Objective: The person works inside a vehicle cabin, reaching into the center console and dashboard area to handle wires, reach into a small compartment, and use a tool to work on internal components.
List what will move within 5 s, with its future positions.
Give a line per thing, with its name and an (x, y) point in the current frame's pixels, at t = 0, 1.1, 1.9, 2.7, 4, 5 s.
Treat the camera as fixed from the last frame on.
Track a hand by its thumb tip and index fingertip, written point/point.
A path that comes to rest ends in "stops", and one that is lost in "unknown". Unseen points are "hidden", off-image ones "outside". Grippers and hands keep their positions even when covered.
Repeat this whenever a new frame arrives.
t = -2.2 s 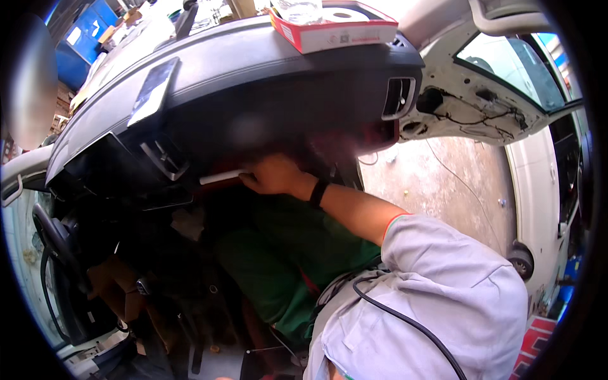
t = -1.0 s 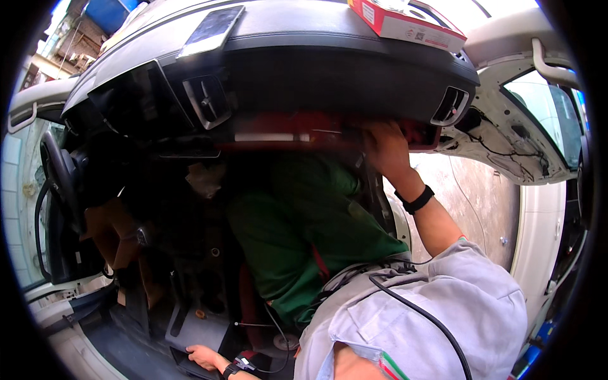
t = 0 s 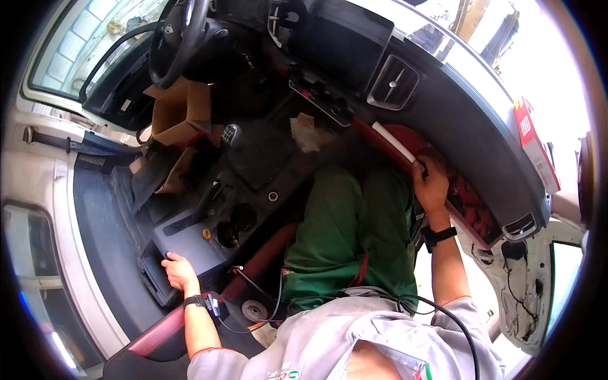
white stick work light: (396, 144) (410, 139) (307, 182) (239, 227) stops
left hand: (169, 252)/(170, 263) (170, 249)/(172, 261) (171, 253)/(173, 264) (166, 250)/(168, 261) (159, 244)/(161, 254) (153, 245)/(152, 252)
right hand: (417, 163)/(421, 155) (427, 162)/(431, 155) (337, 188)/(332, 176) (507, 196)/(511, 190) (547, 211)/(548, 203) (398, 245)/(401, 246)

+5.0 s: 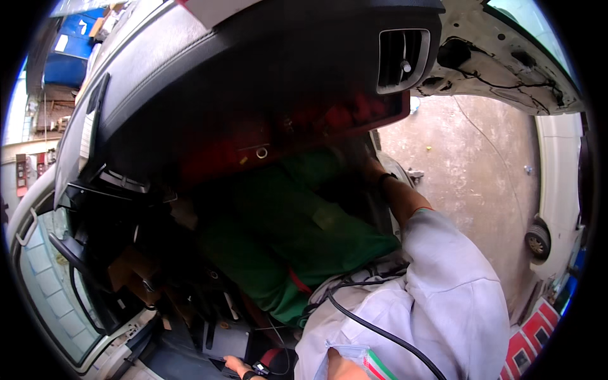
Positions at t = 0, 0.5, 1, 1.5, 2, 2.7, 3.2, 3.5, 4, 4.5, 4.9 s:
metal T-handle socket wrench: hidden hidden (362, 157) (309, 196) (261, 136) (245, 139) (249, 139) (250, 135) (260, 131) (254, 131) (249, 131)
right hand: (367, 165)/(371, 161) (363, 161)/(369, 161) (390, 169)/(393, 173) (389, 189)/(397, 195) (356, 138)/(374, 144) (332, 130)/(344, 131) (329, 126)/(334, 116) (335, 126)/(334, 107) (358, 120)/(354, 101) (342, 115)/(340, 99) (346, 116)/(343, 101)

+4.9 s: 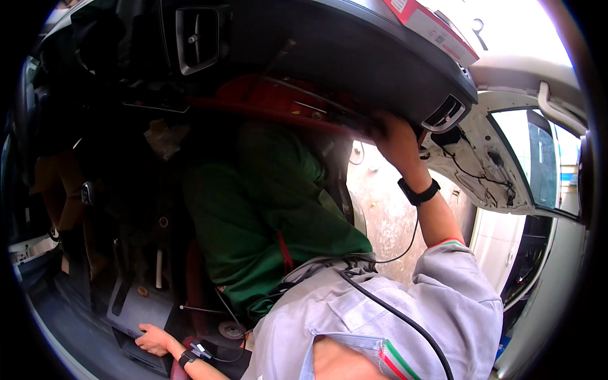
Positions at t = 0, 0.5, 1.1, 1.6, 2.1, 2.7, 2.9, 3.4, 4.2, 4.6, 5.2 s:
left hand: (137, 326)/(141, 340) (138, 327)/(141, 339) (138, 326)/(142, 339) (140, 326)/(143, 340) (143, 328)/(141, 340) (143, 327)/(141, 340) (141, 326)/(142, 338) (142, 317)/(139, 332) (130, 313)/(133, 329) (135, 321)/(140, 338) (133, 321)/(139, 341)
right hand: (374, 126)/(376, 115) (309, 111)/(313, 92) (309, 95)/(310, 87) (270, 117)/(270, 101) (257, 111)/(269, 98) (256, 107)/(272, 97) (255, 107)/(272, 97) (257, 102)/(265, 91) (158, 146)/(160, 134) (156, 155)/(160, 153) (142, 163)/(149, 161)

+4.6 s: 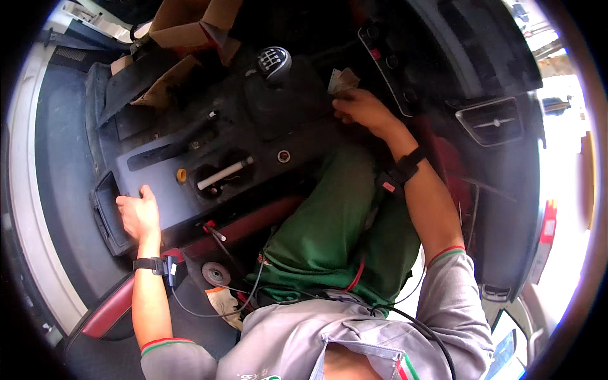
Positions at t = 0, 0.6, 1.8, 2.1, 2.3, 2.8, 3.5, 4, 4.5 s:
left hand: (141, 185)/(127, 201) (139, 184)/(122, 203) (289, 123)/(302, 123) (266, 128)/(279, 123) (251, 127)/(259, 122) (252, 136)/(249, 144) (257, 136)/(244, 145) (252, 137)/(243, 146) (245, 135)/(251, 136)
right hand: (337, 99)/(335, 99) (327, 93)/(327, 96) (325, 90)/(326, 100) (321, 91)/(325, 98) (319, 91)/(321, 97) (316, 105)/(325, 96) (319, 107)/(327, 99) (315, 106)/(324, 98) (317, 114)/(325, 94)

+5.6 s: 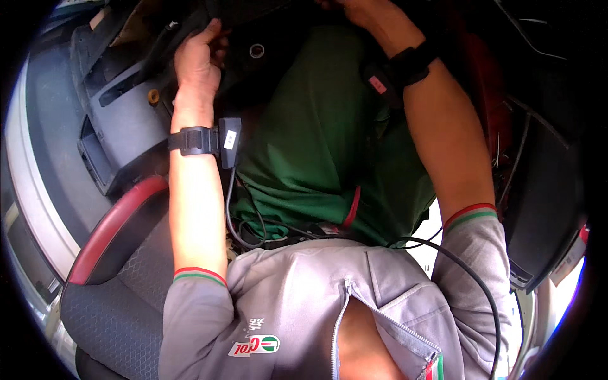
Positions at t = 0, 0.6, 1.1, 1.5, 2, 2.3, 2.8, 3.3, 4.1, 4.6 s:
black rubber gear shift boot: (255, 9) (251, 19) (253, 17) (252, 11) (250, 4) outside outside outside outside outside
left hand: (216, 22)/(218, 25) (238, 40)/(218, 46) (234, 40)/(220, 48) (232, 45)/(210, 47) (253, 32)/(243, 30) (252, 29)/(252, 24) (265, 21)/(267, 19) (258, 26)/(260, 19) (254, 15)/(256, 8) (262, 12)/(263, 12)
right hand: outside (301, 2)/outside (306, 2)/outside (303, 6)/outside (303, 6)/outside (303, 5)/outside (298, 7)/outside (291, 15)/(296, 3) (462, 101)/(468, 90) (487, 154)/(485, 152)

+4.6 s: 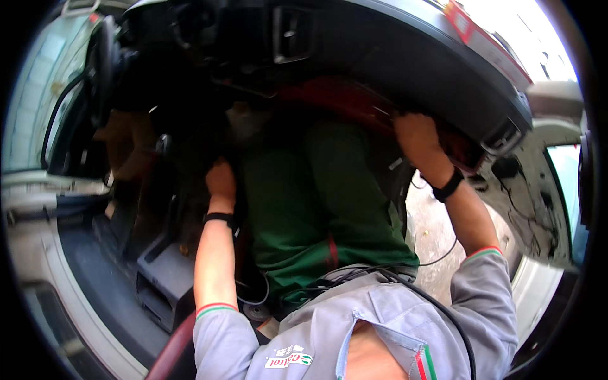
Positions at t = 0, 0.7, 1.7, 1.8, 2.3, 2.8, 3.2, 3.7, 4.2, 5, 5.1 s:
black rubber gear shift boot: (201, 152) (208, 153) (208, 164) stops
black screwdriver handle: hidden hidden (316, 219) (312, 223) (308, 227) (323, 217) (328, 222) (338, 221) (329, 229) (322, 237) (318, 237)
silver screwdriver shaft: hidden hidden (284, 205) (280, 207) (277, 206) (260, 226) (262, 229) (282, 224) (282, 235) (275, 243) (272, 241)
left hand: (223, 165)/(223, 165) (228, 171)/(225, 169) (275, 193)/(308, 189) (265, 194)/(304, 192) (255, 190)/(278, 195) (286, 222)/(287, 212) (290, 226)/(293, 215) (276, 225)/(259, 211) (295, 229)/(277, 239) (292, 234)/(272, 246) (287, 234)/(270, 246)
right hand: (401, 121)/(401, 122) (408, 120)/(408, 119) (305, 215)/(302, 220) (302, 213)/(300, 230) (299, 216)/(292, 229) (312, 228)/(305, 212) (317, 233)/(310, 218) (324, 231)/(318, 221) (319, 238)/(312, 220) (312, 249)/(313, 237) (307, 250)/(309, 241)

